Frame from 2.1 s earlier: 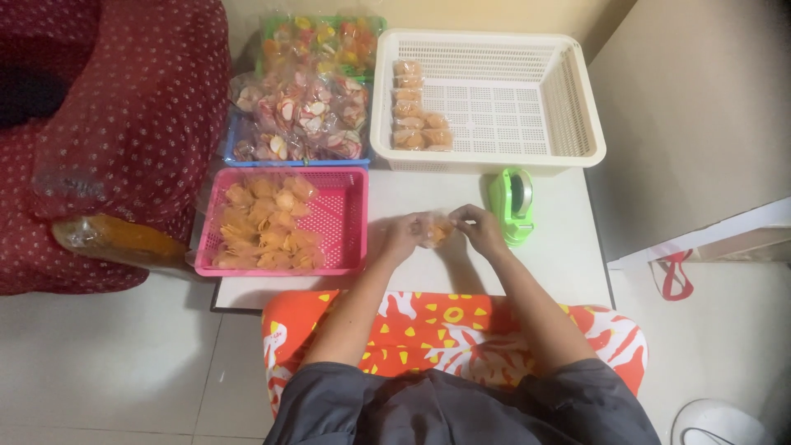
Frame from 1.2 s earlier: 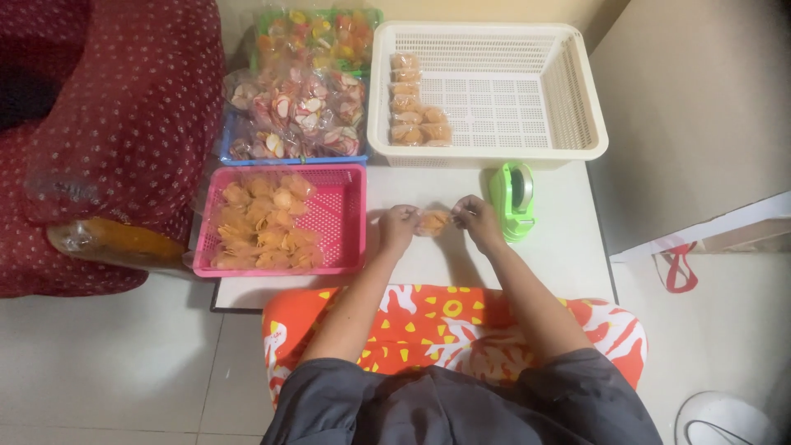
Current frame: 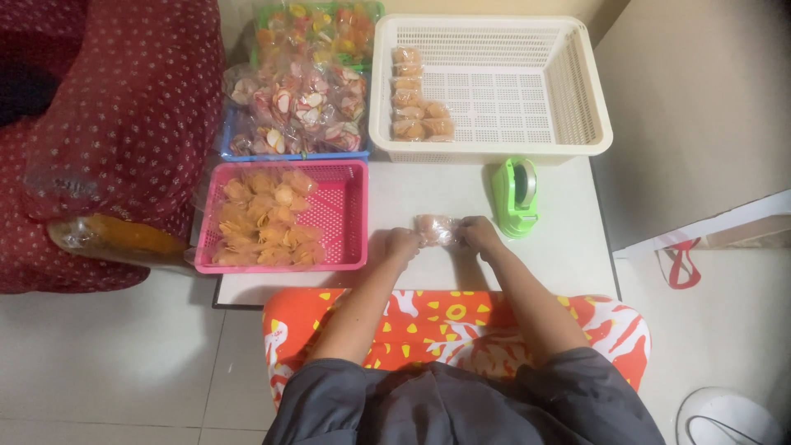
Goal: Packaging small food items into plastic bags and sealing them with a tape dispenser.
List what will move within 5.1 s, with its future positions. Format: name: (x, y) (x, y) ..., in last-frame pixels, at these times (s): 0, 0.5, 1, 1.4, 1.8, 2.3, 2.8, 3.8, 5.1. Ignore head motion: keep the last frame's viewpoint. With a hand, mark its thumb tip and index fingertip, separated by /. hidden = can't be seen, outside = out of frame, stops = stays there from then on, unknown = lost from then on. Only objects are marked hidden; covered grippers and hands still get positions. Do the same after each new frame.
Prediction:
small clear bag of orange chips: (435, 230) (436, 228) (437, 224) (441, 222) (437, 221) (440, 222) (449, 221) (447, 228) (447, 229)
left hand: (411, 235)/(409, 242) (420, 227)/(419, 231) (422, 223)/(422, 226) (426, 225)/(423, 229) (431, 226)/(426, 227) (426, 220)/(422, 214) (442, 224)/(440, 216) (445, 225)/(440, 221) (446, 225)/(445, 213)
right hand: (456, 236)/(454, 231) (460, 228)/(457, 226) (460, 224)/(457, 223) (460, 207)/(459, 205) (449, 214)/(449, 213) (454, 215)/(452, 213) (448, 214)/(450, 213) (451, 221)/(453, 211) (454, 215)/(454, 212)

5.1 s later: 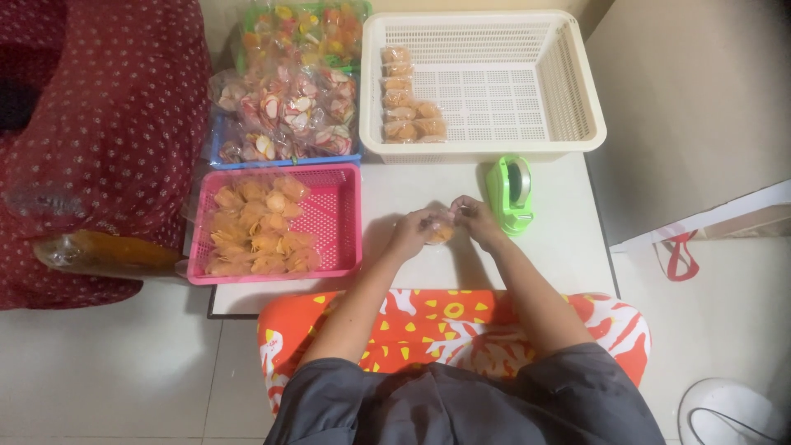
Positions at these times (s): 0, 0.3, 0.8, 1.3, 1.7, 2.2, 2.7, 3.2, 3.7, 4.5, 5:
left hand: (439, 226)/(438, 214) (440, 229)/(437, 211) (439, 225)/(436, 217) (442, 231)/(436, 226) (440, 227)/(436, 225) (435, 218)/(433, 215) (433, 218)/(435, 210) (433, 222)/(434, 217) stops
right hand: (447, 215)/(447, 212) (445, 224)/(443, 220) (449, 215)/(445, 216) (441, 215)/(444, 217) (445, 215)/(447, 218) (449, 223)/(450, 215) (443, 221)/(445, 211) (447, 221)/(445, 216) (446, 220)/(445, 223) (447, 229)/(448, 223) (445, 232)/(447, 215)

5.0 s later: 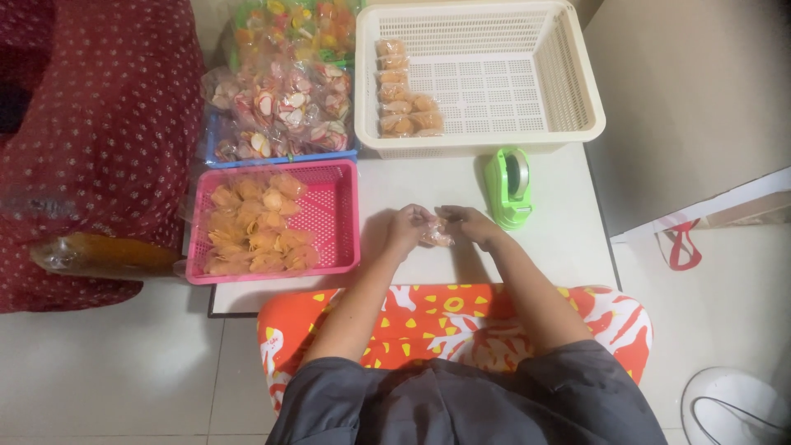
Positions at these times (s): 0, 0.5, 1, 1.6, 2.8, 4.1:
small clear bag of orange chips: (435, 231) (438, 219) (435, 205) (434, 209) stops
left hand: (430, 223)/(427, 217) (433, 214)/(427, 204) (438, 219)/(435, 198) stops
right hand: (442, 228)/(444, 210) (443, 220)/(443, 205) (440, 212)/(447, 199) (477, 202)/(484, 189) (527, 198)/(528, 202) (525, 213)/(524, 212)

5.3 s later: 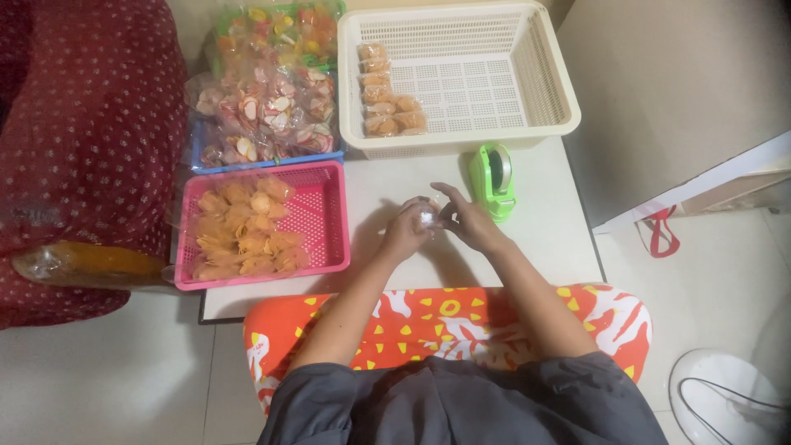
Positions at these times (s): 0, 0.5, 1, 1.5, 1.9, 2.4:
small clear bag of orange chips: (429, 216) (427, 216) (427, 215) (435, 213) (432, 213) (407, 208)
left hand: (435, 234)/(433, 212) (431, 232)/(436, 212) (435, 229)/(436, 213) (433, 219)/(435, 207) (428, 216)/(428, 201) (415, 211)/(393, 182)
right hand: (439, 226)/(435, 185) (441, 225)/(440, 188) (440, 222)/(451, 181) (439, 217)/(448, 190) (442, 211)/(442, 190) (413, 240)/(419, 203)

